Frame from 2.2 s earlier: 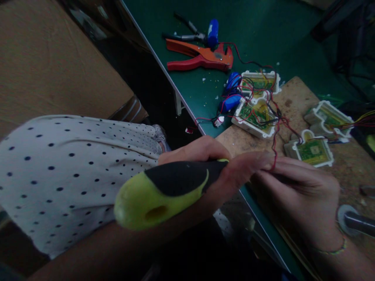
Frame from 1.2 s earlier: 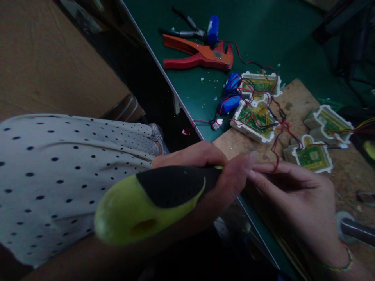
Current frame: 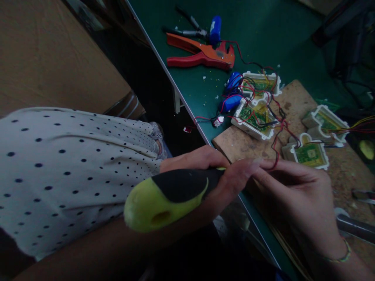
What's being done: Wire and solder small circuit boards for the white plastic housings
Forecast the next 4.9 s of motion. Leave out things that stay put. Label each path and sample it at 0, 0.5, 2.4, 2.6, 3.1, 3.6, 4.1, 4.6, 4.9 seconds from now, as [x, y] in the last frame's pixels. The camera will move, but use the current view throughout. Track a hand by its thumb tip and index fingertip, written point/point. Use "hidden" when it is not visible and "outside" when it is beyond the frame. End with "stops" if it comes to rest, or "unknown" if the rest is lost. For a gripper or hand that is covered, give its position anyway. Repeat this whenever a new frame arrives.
yellow-green and black screwdriver: [172, 195] [187, 186] hidden [175, 201] [175, 186] [191, 177] [177, 184] [189, 189] [148, 194]
small blue-white circuit board with red and black wires: hidden hidden [242, 162] [244, 164] [250, 167] [247, 166] [248, 168] [248, 169] [245, 170]
right hand: [250, 171]/[254, 162] [249, 170]/[252, 161] [250, 172]/[253, 163] [250, 174]/[254, 164] [251, 172]/[257, 164] [252, 173]/[256, 167] [254, 176]/[257, 168] [253, 172]/[255, 168] [250, 174]/[253, 171]

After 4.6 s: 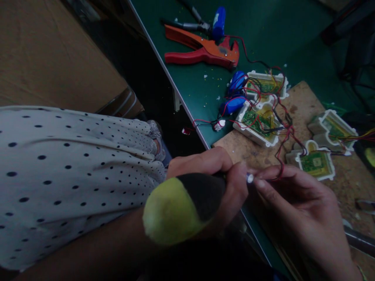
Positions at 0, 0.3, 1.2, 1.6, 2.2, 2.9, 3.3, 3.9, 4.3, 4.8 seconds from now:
yellow-green and black screwdriver: [185, 205] [135, 216] [162, 214] [183, 204] [185, 206] [192, 186] [187, 186] [183, 195] [166, 214] [189, 216]
left hand: [239, 166]/[228, 194] [231, 159]/[228, 191] [243, 164]/[239, 192] [243, 162]/[237, 187] [249, 163]/[240, 189] [247, 160]/[231, 187] [252, 158]/[233, 187] [251, 182]/[236, 200] [253, 192]/[231, 206] [268, 197]/[240, 209]
right hand: [255, 183]/[257, 178] [252, 185]/[255, 181] [254, 185]/[262, 175] [254, 188]/[262, 177] [255, 190]/[262, 179] [255, 188]/[263, 180] [256, 187]/[264, 179] [259, 185]/[270, 180] [260, 187]/[270, 183] [259, 180]/[271, 189]

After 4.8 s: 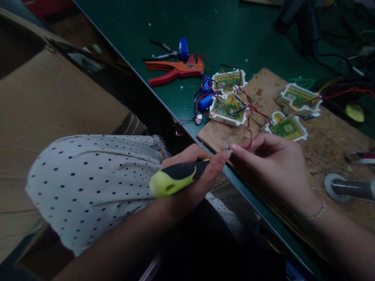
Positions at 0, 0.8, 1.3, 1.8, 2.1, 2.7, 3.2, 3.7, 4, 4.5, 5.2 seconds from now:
yellow-green and black screwdriver: [178, 177] [147, 170] [229, 183] [243, 198] [231, 180] [157, 141] [152, 141] [122, 136] [110, 137] [136, 140] [172, 155]
small blue-white circuit board with red and black wires: [229, 149] [229, 150] [230, 157] [235, 161] [240, 157] [283, 78] [266, 81] stops
left hand: [227, 153]/[215, 169] [182, 148]/[188, 158] [228, 164]/[230, 160] [235, 170]/[234, 169] [236, 163]/[232, 170] [182, 134]/[187, 150] [174, 138]/[173, 149] [145, 126]/[147, 146] [141, 127]/[141, 141] [160, 136]/[164, 141] [196, 158]/[198, 151]
right hand: [231, 150]/[244, 155] [238, 146]/[247, 151] [237, 154]/[244, 153] [240, 153]/[247, 153] [252, 145]/[252, 148] [288, 60]/[293, 59] [197, 167]/[192, 147] [178, 186]/[180, 199] [174, 193]/[178, 199] [181, 187]/[185, 192] [184, 181]/[189, 165]

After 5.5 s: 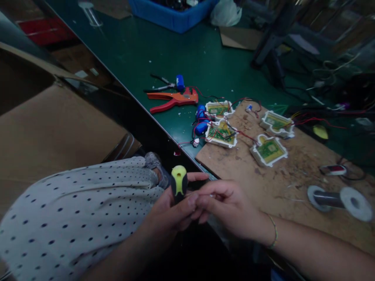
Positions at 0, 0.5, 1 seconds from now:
yellow-green and black screwdriver: [179, 183] [120, 180] hidden
left hand: [201, 195]/[203, 178] [168, 181]/[169, 179] unknown
right hand: [196, 202]/[191, 206] [205, 209]/[183, 192] [298, 144]/[298, 142]

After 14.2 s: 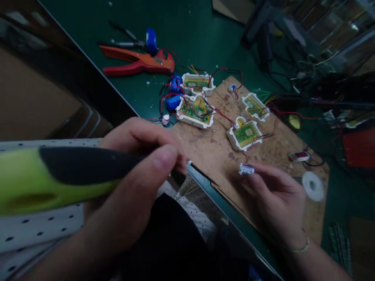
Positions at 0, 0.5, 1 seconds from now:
yellow-green and black screwdriver: hidden [237, 202] [234, 232]
small blue-white circuit board with red and black wires: [246, 169] [253, 190] [257, 203]
left hand: [174, 146]/[181, 160] [252, 204]/[246, 195] [252, 211]/[246, 216]
right hand: [245, 175]/[248, 165] [252, 196]/[257, 189] [255, 209]/[257, 200]

